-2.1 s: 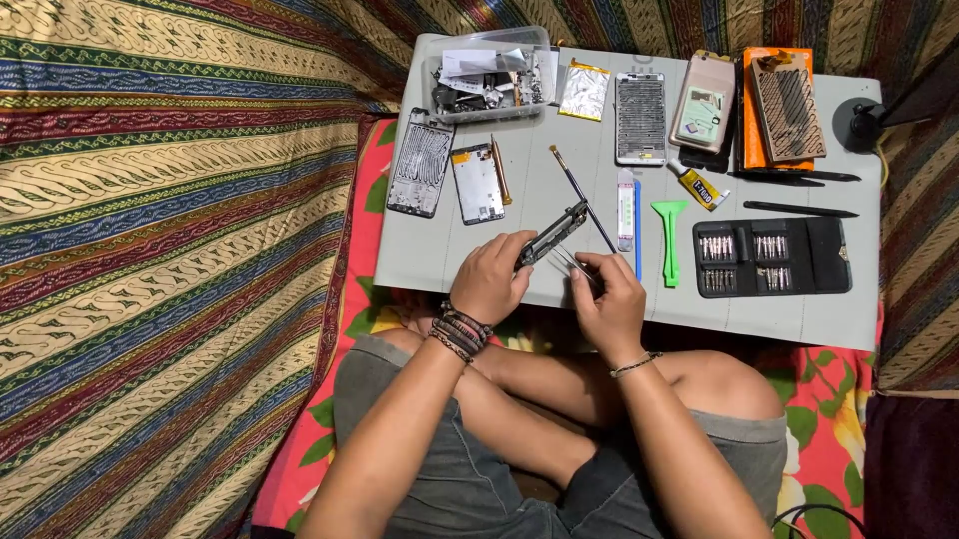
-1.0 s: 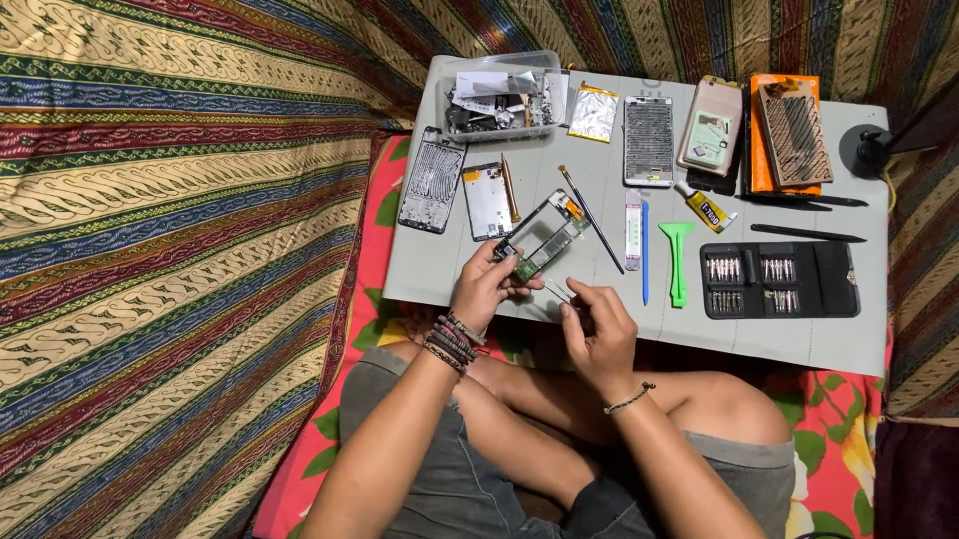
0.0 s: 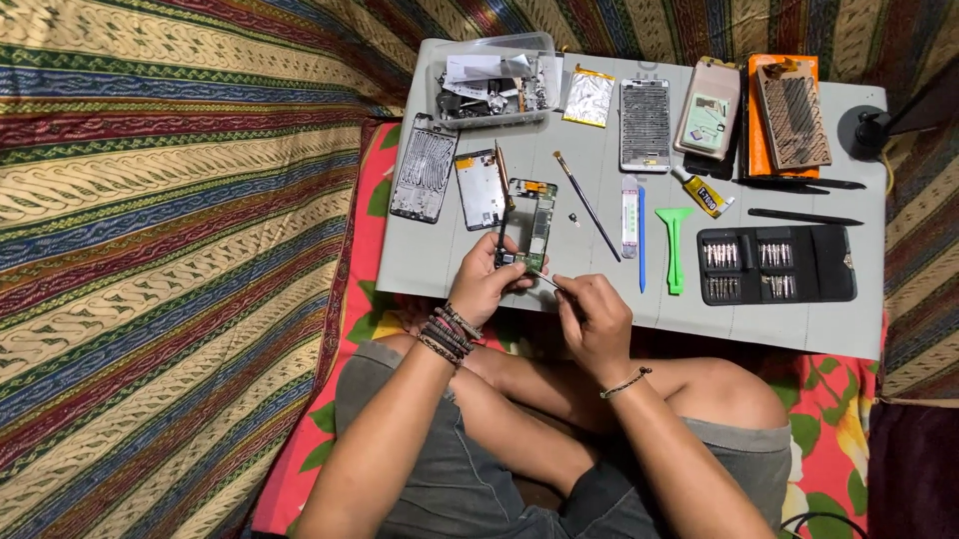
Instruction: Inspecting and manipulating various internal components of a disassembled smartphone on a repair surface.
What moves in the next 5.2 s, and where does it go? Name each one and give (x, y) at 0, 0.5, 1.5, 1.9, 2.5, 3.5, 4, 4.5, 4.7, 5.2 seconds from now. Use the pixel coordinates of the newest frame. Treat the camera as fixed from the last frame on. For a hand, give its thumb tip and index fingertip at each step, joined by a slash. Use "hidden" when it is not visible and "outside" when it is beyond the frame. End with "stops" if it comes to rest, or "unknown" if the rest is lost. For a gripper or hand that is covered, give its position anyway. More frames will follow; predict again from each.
black phone midframe with circuit board: (526, 226) (518, 226) (520, 227) (521, 226) (517, 222) (518, 227) (530, 243) (541, 252) (544, 243) (540, 225)
metal tweezers: (548, 281) (551, 286) (555, 282) (556, 282) (553, 283) (558, 283) (583, 275) (575, 282) stops
left hand: (524, 265)/(516, 248) (518, 261)/(509, 250) (519, 266)/(513, 252) (520, 265)/(514, 251) (512, 260)/(513, 247) (524, 277)/(518, 268) (523, 271)/(535, 257) (527, 260)/(547, 260) (529, 263)/(548, 258) (527, 265)/(538, 251)
right hand: (561, 292)/(555, 278) (557, 296)/(554, 280) (561, 292)/(557, 279) (562, 293)/(558, 279) (559, 293)/(557, 277) (563, 291)/(561, 277) (582, 288)/(581, 273) (578, 295)/(581, 279) (581, 294)/(582, 279) (584, 284)/(579, 274)

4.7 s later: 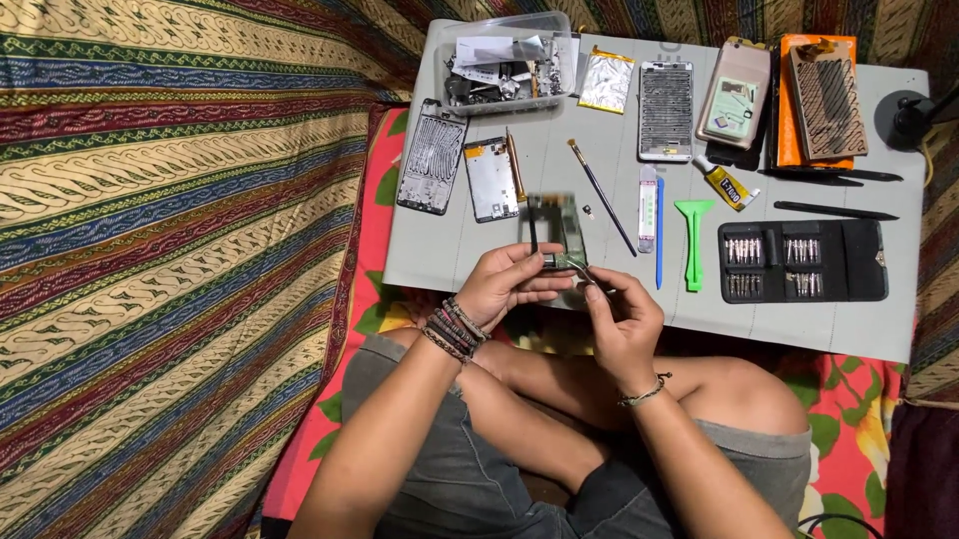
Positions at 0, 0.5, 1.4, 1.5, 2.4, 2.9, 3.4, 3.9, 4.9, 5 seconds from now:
black phone midframe with circuit board: (553, 234) (550, 214) (555, 221) (555, 222) (560, 227) (566, 231) (567, 231) (569, 232) (563, 235) (557, 239)
metal tweezers: (586, 275) (591, 277) (574, 273) (575, 273) (577, 274) (574, 274) (574, 270) (572, 271) (664, 256) (666, 254)
left hand: (537, 254)/(557, 249) (535, 256)/(547, 241) (536, 258)/(550, 242) (536, 259)/(551, 243) (529, 248)/(553, 241) (537, 252)/(558, 245) (538, 252)/(559, 245) (539, 256)/(558, 247) (568, 273)/(549, 256) (567, 276)/(546, 250)
right hand: (591, 287)/(592, 271) (594, 277)/(590, 266) (590, 277)/(576, 267) (589, 279)/(576, 267) (585, 279)/(575, 265) (585, 277)/(575, 267) (587, 276)/(576, 262) (585, 276)/(573, 263) (657, 259)/(666, 243) (660, 259)/(671, 241)

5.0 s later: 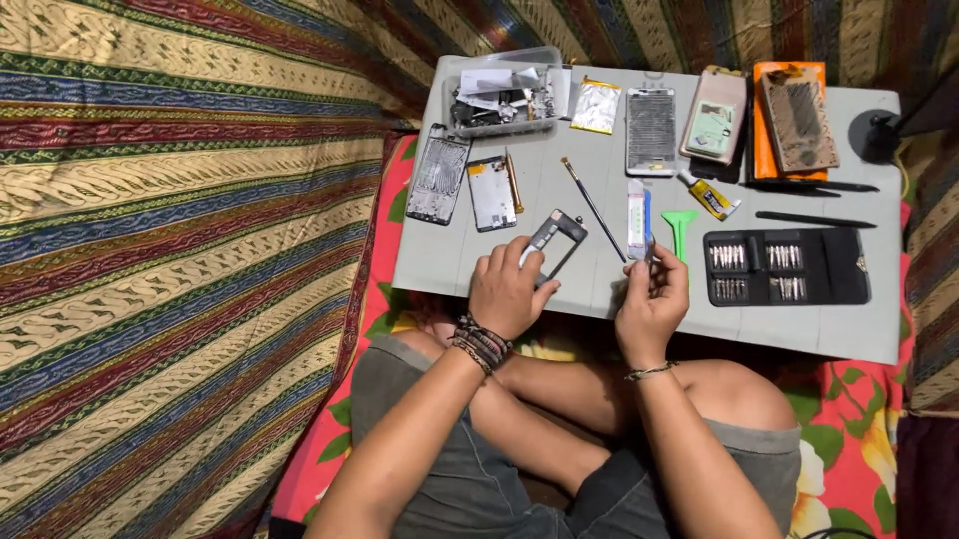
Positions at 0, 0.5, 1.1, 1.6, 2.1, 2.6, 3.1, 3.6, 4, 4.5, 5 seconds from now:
metal tweezers: (650, 258) (652, 257) (625, 270) (621, 269) (612, 265) (613, 274) (613, 253) (608, 252) (627, 269) (660, 262) (604, 282)
phone display panel with orange tape: (491, 193) (491, 193) (491, 193) (491, 193) (491, 193) (491, 193) (491, 193) (491, 193) (491, 188) (499, 199) (500, 256)
left hand: (560, 281)/(539, 257) (556, 291)/(535, 250) (552, 294)/(545, 243) (567, 292)/(554, 234) (572, 291)/(545, 237) (572, 290)/(546, 238) (569, 294)/(544, 242) (535, 233)/(490, 191) (508, 212)/(459, 171) (501, 210)/(481, 215) (516, 269)/(510, 253)
right hand: (644, 262)/(654, 246) (647, 266)/(659, 247) (618, 275)/(624, 252) (621, 270)/(626, 255) (610, 266)/(611, 263) (607, 269)/(603, 261) (603, 246)/(597, 238) (596, 264)/(597, 261) (613, 283)/(609, 282) (641, 276)/(640, 270) (600, 297)/(593, 285)

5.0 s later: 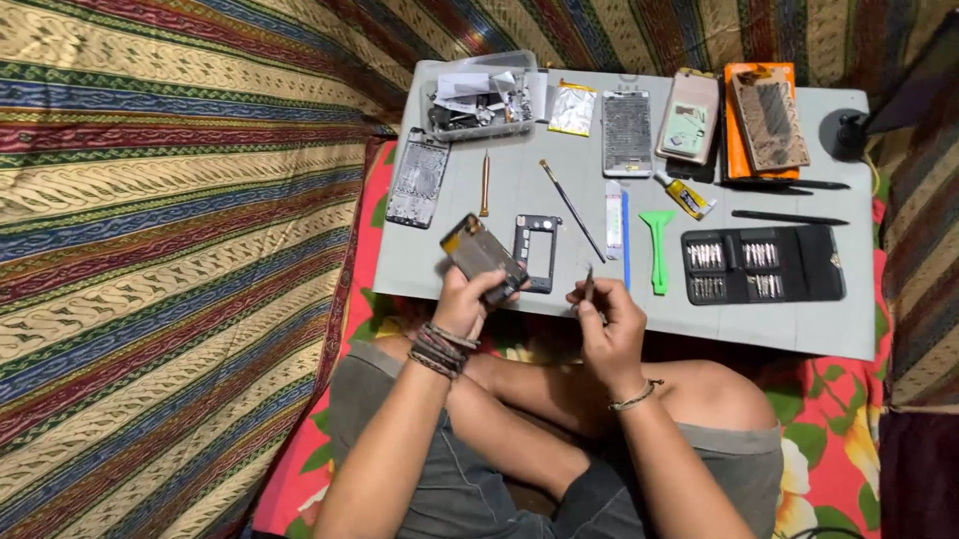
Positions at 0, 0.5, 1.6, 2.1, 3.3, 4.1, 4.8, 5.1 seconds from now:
metal tweezers: (589, 284) (537, 291) (542, 286) (540, 285) (540, 285) (539, 288) (537, 296) (535, 299)
phone display panel with orange tape: (484, 259) (481, 260) (497, 260) (495, 260) (494, 262) (496, 272) (502, 281) (502, 285)
left hand: (500, 273)/(494, 256) (495, 263)/(495, 250) (510, 266)/(510, 253) (509, 267)/(510, 254) (516, 276)/(527, 268) (510, 282)/(505, 273) (508, 287)/(505, 274) (506, 294)/(508, 281)
right hand: (585, 299)/(578, 287) (549, 304)/(542, 283) (552, 298)/(544, 282) (553, 300)/(544, 283) (553, 301)/(544, 284) (549, 302)/(542, 283) (552, 307)/(542, 295) (549, 307)/(537, 298)

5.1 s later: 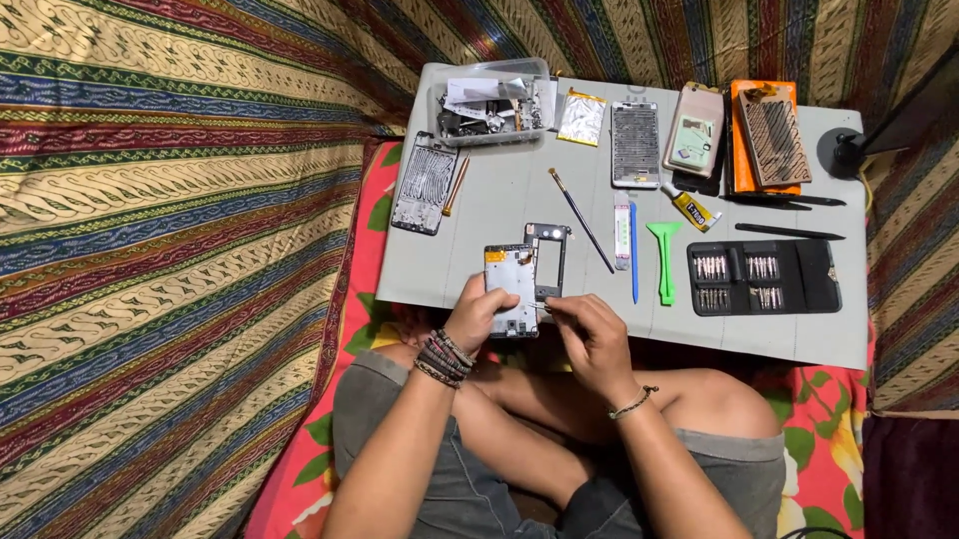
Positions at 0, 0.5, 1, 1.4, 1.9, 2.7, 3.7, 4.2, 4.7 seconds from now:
metal tweezers: (545, 305) (545, 306) (549, 298) (547, 298) (557, 294) (564, 293) (567, 291) (580, 297) (587, 304)
phone display panel with orange tape: (511, 290) (513, 292) (525, 302) (527, 302) (525, 302) (525, 306) (536, 312) (541, 298) (541, 319)
left hand: (513, 299)/(514, 286) (503, 267)/(528, 275) (515, 276)/(545, 299) (511, 268)/(539, 314) (496, 263)/(551, 287) (488, 263)/(543, 286) (511, 273)/(551, 298) (532, 287)/(555, 286) (536, 286)/(558, 313)
right hand: (560, 314)/(548, 305) (561, 313)/(549, 307) (566, 309)/(556, 296) (566, 309)/(554, 299) (569, 308)/(561, 294) (578, 305)/(568, 293) (581, 309)/(571, 286) (586, 311)/(579, 301) (594, 315)/(592, 303)

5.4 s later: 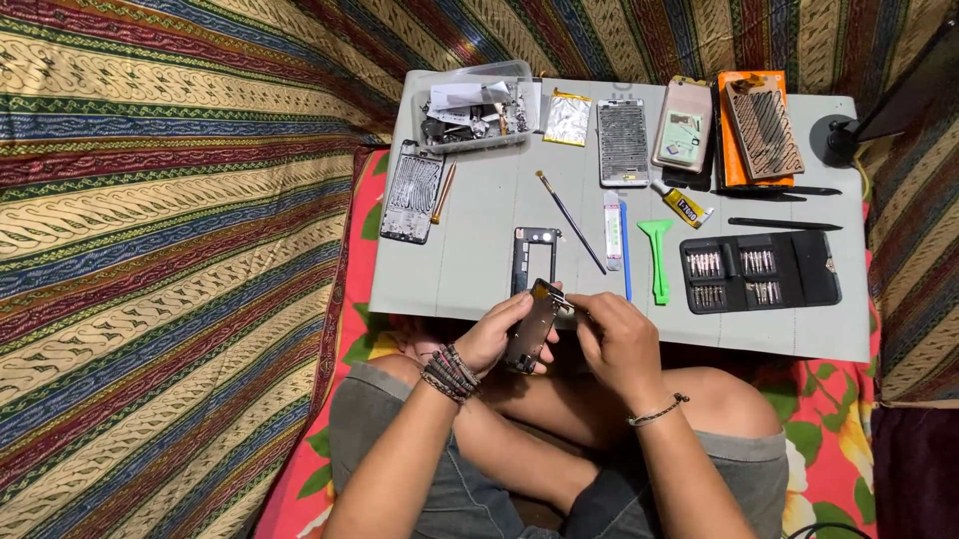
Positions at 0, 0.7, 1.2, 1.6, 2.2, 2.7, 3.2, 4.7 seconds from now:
metal tweezers: (563, 302) (566, 303) (591, 291) (551, 309) (547, 300) (550, 301) (581, 291) (521, 324)
phone display panel with orange tape: (532, 325) (532, 322) (503, 291) (525, 304) (535, 307) (537, 310) (516, 300) (529, 310)
left hand: (528, 293)/(554, 295) (529, 288)/(553, 296) (476, 265)/(521, 269) (507, 283)/(533, 273) (525, 295)/(545, 277) (530, 298)/(549, 280) (492, 272)/(533, 272) (480, 274)/(533, 280)
right hand: (582, 316)/(567, 302) (583, 313)/(568, 301) (593, 306)/(593, 284) (553, 319)/(547, 303) (557, 314)/(549, 297) (562, 313)/(554, 298) (587, 302)/(585, 284) (535, 328)/(523, 319)

